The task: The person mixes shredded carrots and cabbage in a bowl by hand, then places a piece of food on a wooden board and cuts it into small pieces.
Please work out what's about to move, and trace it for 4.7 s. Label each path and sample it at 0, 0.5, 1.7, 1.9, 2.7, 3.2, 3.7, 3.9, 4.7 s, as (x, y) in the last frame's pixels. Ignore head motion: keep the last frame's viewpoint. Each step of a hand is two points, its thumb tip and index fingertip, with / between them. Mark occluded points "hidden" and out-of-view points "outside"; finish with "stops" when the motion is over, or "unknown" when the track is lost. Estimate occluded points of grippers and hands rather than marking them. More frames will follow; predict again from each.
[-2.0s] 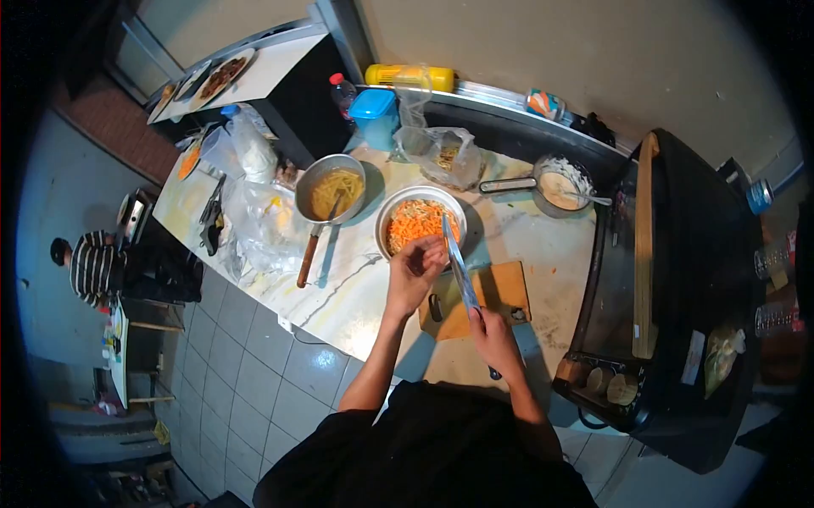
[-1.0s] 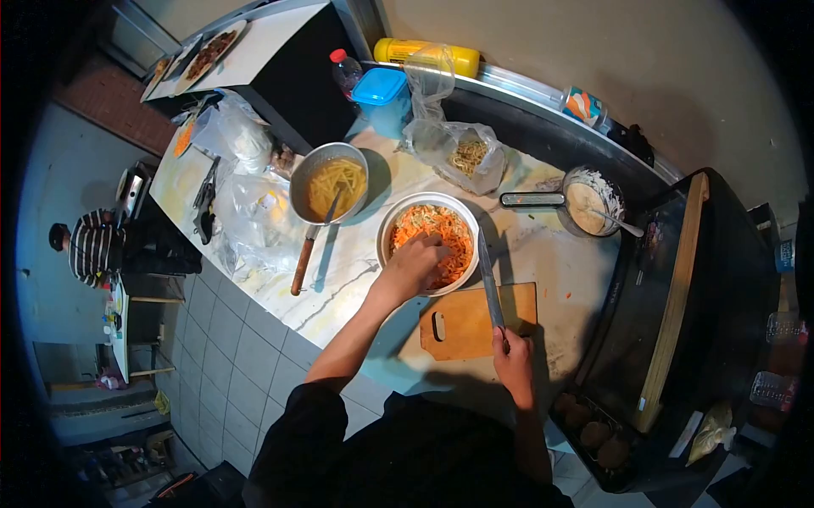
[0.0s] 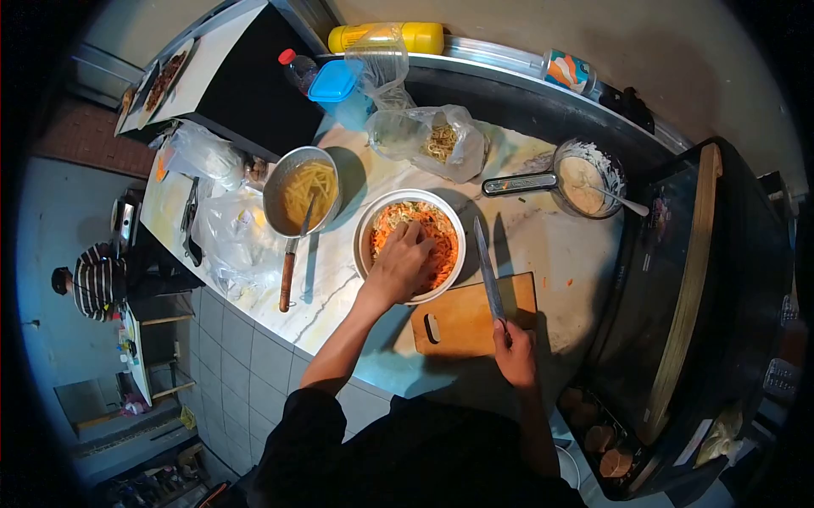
long kitchen knife: (492, 287) (493, 287) (496, 293) (496, 294) (497, 297) (496, 301) (497, 309) stops
small carrot pieces: hidden hidden (398, 235) (398, 238) hidden hidden (387, 235) (381, 235) hidden
left hand: (427, 261)/(431, 246) (414, 246)/(412, 233) (403, 240)/(405, 227) (404, 236)/(404, 227) (432, 241)/(436, 240) (424, 237)/(423, 229) (393, 230)/(398, 233) (389, 227)/(393, 231) (430, 248)/(432, 249)
right hand: (496, 320)/(498, 329) (496, 321)/(498, 329) (498, 331)/(497, 333) (498, 330)/(499, 335) (499, 333)/(499, 336) (500, 337)/(500, 344) (499, 344)/(499, 352) stops

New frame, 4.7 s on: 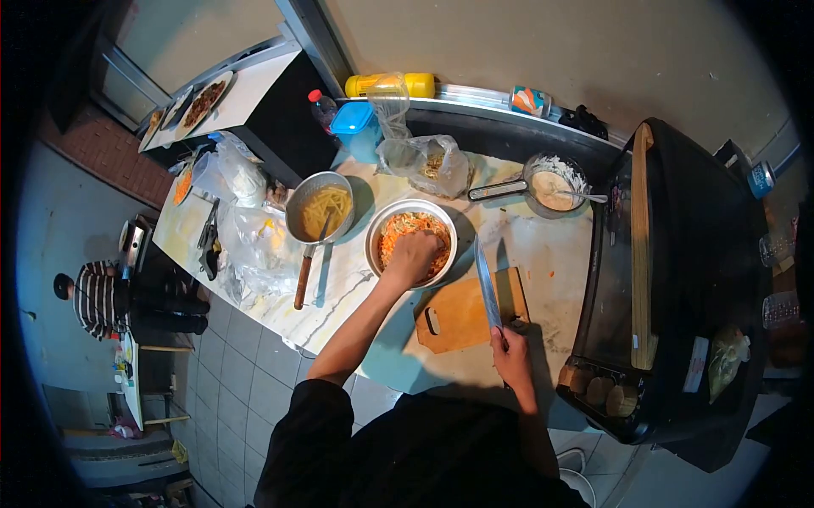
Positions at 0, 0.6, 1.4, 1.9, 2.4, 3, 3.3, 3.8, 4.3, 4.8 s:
long kitchen knife: (488, 296) (488, 298) (487, 299) (493, 301) (496, 311) stops
small carrot pieces: hidden hidden (394, 233) (441, 268) (485, 302) (471, 301) (482, 306) stops
left hand: (429, 247)/(430, 248) (423, 233)/(422, 231) (399, 225)/(393, 230) (431, 246)/(432, 243) (483, 298)/(484, 299) (470, 301)/(470, 295) (478, 308)/(478, 303) (482, 312)/(484, 307) (480, 324)/(485, 304) (479, 329)/(484, 304)
right hand: (494, 326)/(495, 339) (493, 328)/(495, 340) (492, 331)/(494, 343) (497, 333)/(498, 342) (497, 338)/(499, 343) (494, 337)/(497, 340) (494, 337)/(499, 337) (496, 338)/(501, 338) (491, 340)/(497, 341) (486, 343)/(494, 341)

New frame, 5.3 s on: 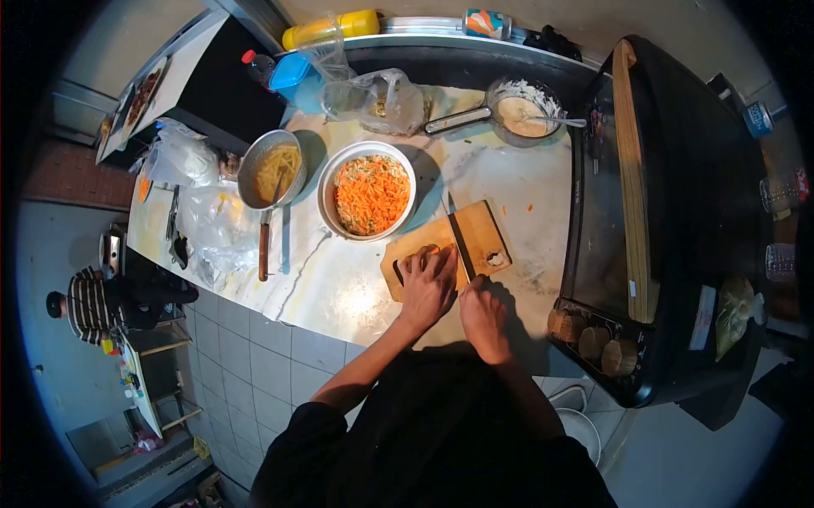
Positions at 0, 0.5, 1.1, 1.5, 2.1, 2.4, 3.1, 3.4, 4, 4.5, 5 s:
right hand: (463, 290)/(478, 281) (470, 283)/(478, 280) (467, 288)/(476, 283) (474, 291)/(483, 279) (484, 291)/(490, 278) (477, 284)/(483, 281) (464, 288)/(471, 287) (462, 293)/(472, 287) (476, 305)/(483, 298) (474, 289)/(484, 273) (463, 289)/(473, 268)

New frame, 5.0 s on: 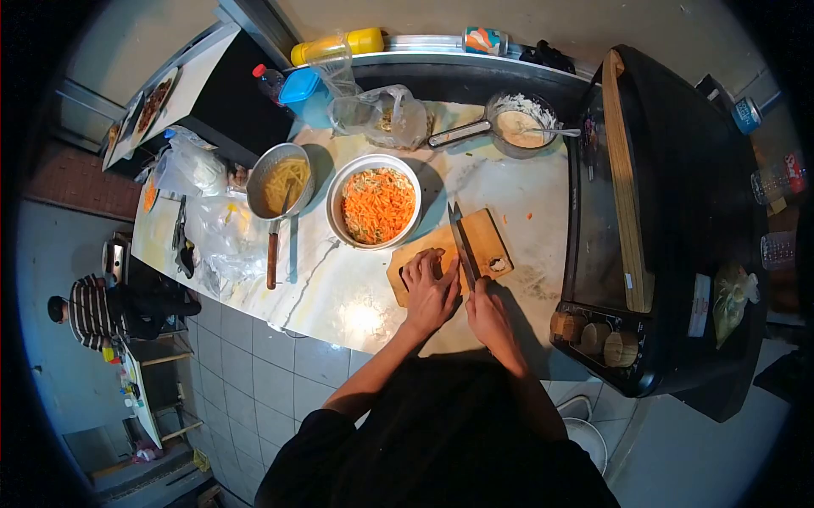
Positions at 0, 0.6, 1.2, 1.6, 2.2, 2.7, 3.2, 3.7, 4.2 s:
right hand: (467, 295)/(477, 275) (468, 291)/(476, 286) (460, 297)/(474, 282) (470, 298)/(479, 281) (467, 289)/(477, 279) (466, 292)/(477, 281) (480, 298)/(483, 293) (480, 292)/(483, 286) (485, 307)/(492, 292)

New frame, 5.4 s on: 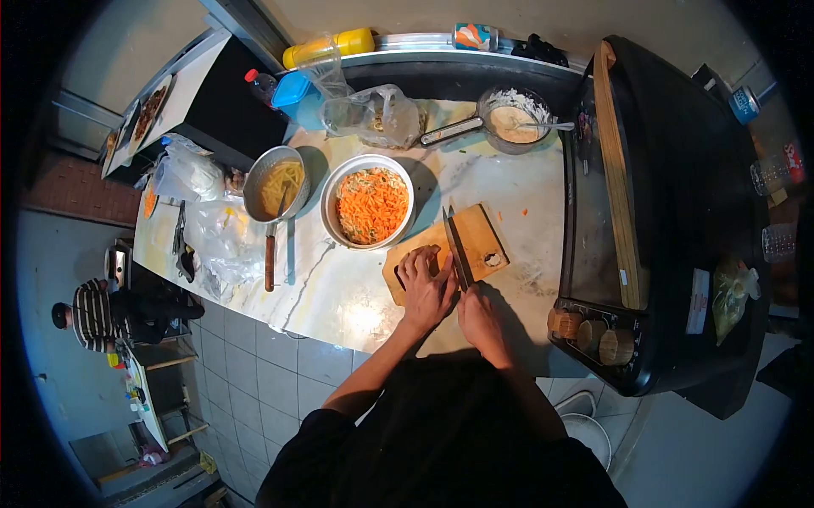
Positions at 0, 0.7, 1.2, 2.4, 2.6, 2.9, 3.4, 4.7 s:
small carrot pieces: (453, 258) (451, 255) (436, 259) (441, 258) (443, 258) (441, 257) (442, 257) (448, 261)
left hand: (452, 274)/(450, 252) (449, 272)/(449, 252) (439, 267)/(431, 250) (439, 260)/(440, 252) (437, 261)/(444, 250) (435, 259)/(436, 248) (439, 261)/(439, 249) (449, 280)/(446, 251)
right hand: (459, 295)/(468, 293) (472, 295)/(479, 284) (481, 291)/(486, 288) (461, 293)/(467, 292) stops

